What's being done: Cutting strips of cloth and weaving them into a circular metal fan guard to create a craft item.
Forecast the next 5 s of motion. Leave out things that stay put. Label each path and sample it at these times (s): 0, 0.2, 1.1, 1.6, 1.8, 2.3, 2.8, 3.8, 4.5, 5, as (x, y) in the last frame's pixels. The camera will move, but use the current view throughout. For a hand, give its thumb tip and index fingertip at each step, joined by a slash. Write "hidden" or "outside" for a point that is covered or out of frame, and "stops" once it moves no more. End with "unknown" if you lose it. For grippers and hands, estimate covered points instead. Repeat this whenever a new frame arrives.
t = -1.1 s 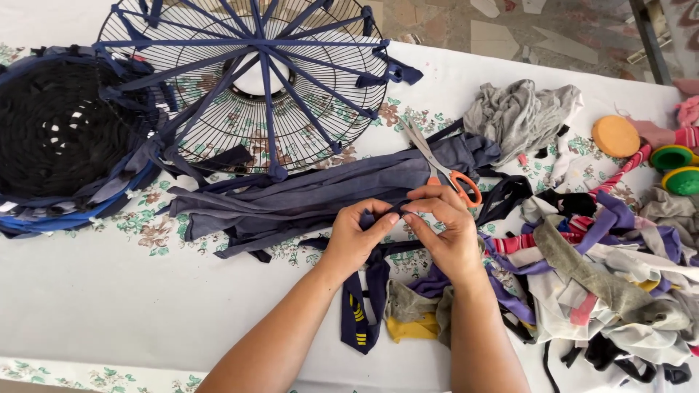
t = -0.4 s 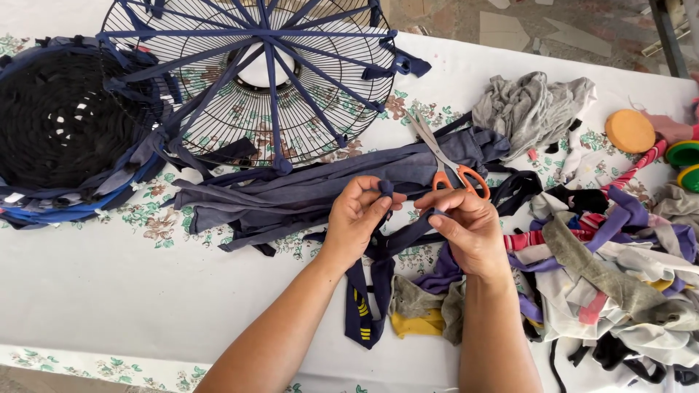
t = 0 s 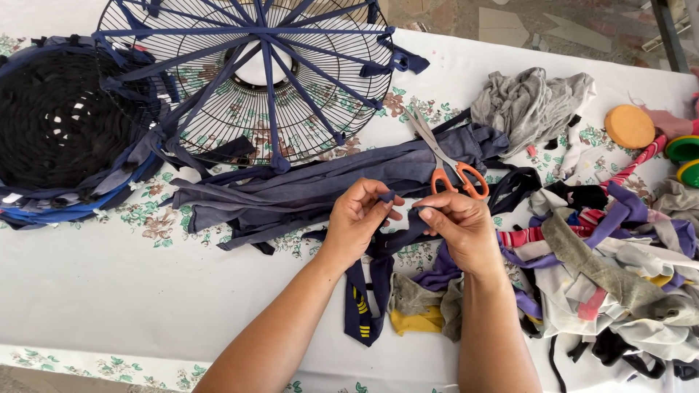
left hand: (390, 203)/(390, 193) (398, 214)/(393, 204) (394, 205)/(399, 202) (401, 214)/(398, 208) (403, 213)/(400, 211) (395, 205)/(397, 203) (384, 193)/(380, 189) (395, 208)/(393, 204) stops
right hand: (424, 213)/(421, 206) (410, 225)/(406, 214) (411, 212)/(415, 206) (412, 208)/(420, 202) (411, 209)/(419, 204) (408, 210)/(411, 201) (423, 202)/(427, 192) (404, 209)/(408, 203) stops

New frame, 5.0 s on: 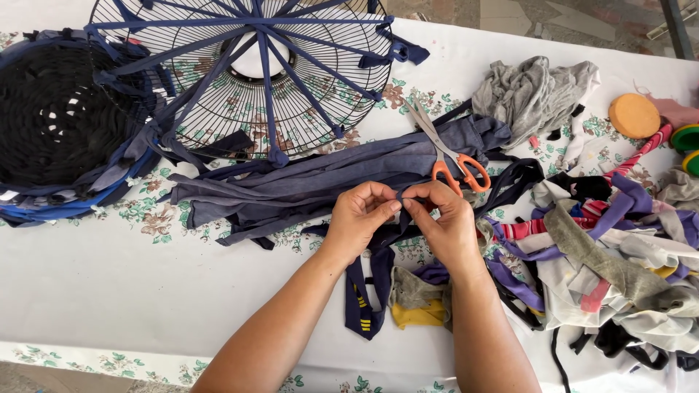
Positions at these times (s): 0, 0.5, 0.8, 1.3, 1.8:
left hand: (397, 205)/(395, 200) (390, 196)/(387, 195) (375, 184)/(372, 183) (390, 202)/(388, 199) (382, 199)/(383, 199)
right hand: (405, 203)/(408, 196) (411, 193)/(412, 196) (418, 193)/(419, 196) (415, 193)/(420, 198) (430, 180)/(429, 182)

